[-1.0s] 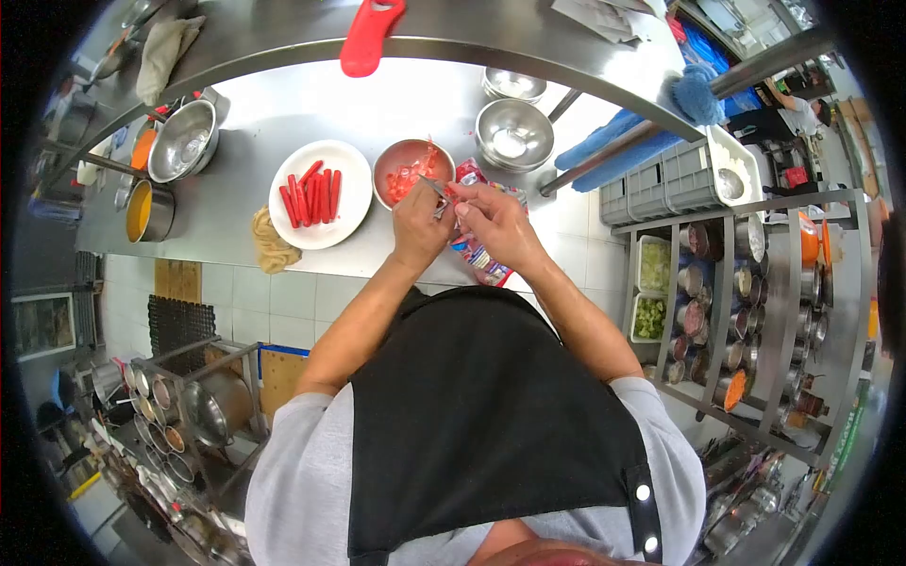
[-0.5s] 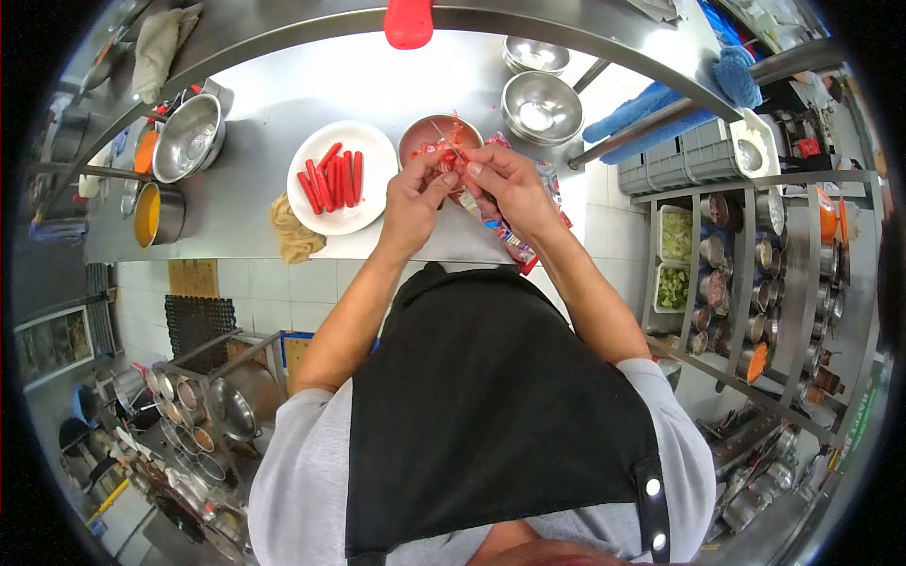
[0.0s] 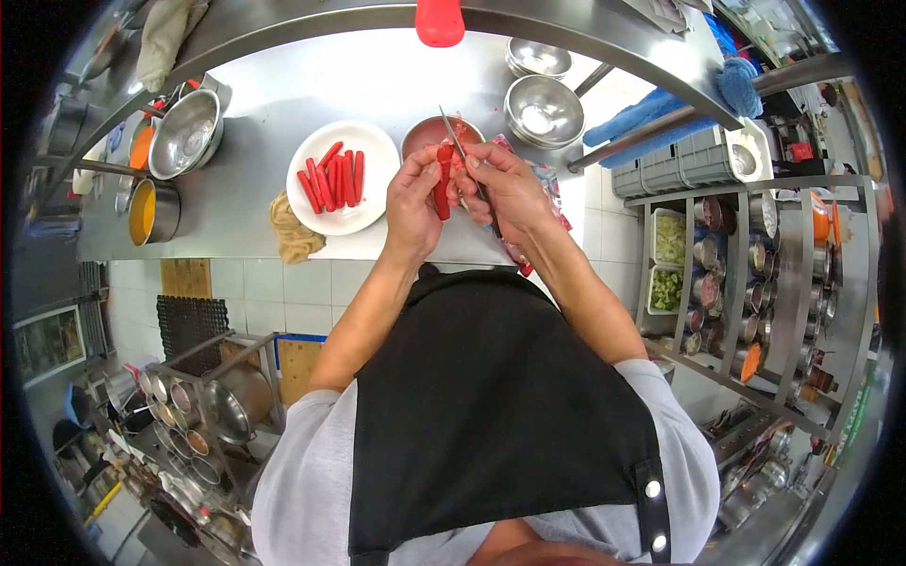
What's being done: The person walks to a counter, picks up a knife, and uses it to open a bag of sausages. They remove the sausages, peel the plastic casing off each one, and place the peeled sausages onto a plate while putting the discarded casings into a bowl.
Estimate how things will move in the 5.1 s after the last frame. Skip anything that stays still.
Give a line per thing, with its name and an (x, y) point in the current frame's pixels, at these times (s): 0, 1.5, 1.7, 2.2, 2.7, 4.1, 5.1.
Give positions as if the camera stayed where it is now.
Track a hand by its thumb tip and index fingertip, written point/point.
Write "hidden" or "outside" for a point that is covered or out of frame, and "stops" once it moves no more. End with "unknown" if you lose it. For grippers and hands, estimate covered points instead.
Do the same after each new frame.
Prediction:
small black-handled knife: (469, 167) (497, 169) (545, 172) (575, 210) (554, 176) (479, 178) (466, 178)
red sausage: (442, 184) (311, 166) (341, 193) stops
red sausage: hidden hidden hidden hidden (539, 168) (446, 161) (423, 179)
left hand: (433, 163)/(446, 148) (333, 171)/(329, 178) (451, 182)/(449, 181) (513, 196)/(505, 191) (534, 179)/(534, 163) (447, 175)/(445, 143) (415, 153)/(428, 152)
right hand: (469, 157)/(461, 158) (488, 155)/(478, 147) (542, 157)/(534, 147) (584, 209)/(574, 206) (558, 186)/(543, 164) (473, 168)/(458, 148) (466, 171)/(451, 165)

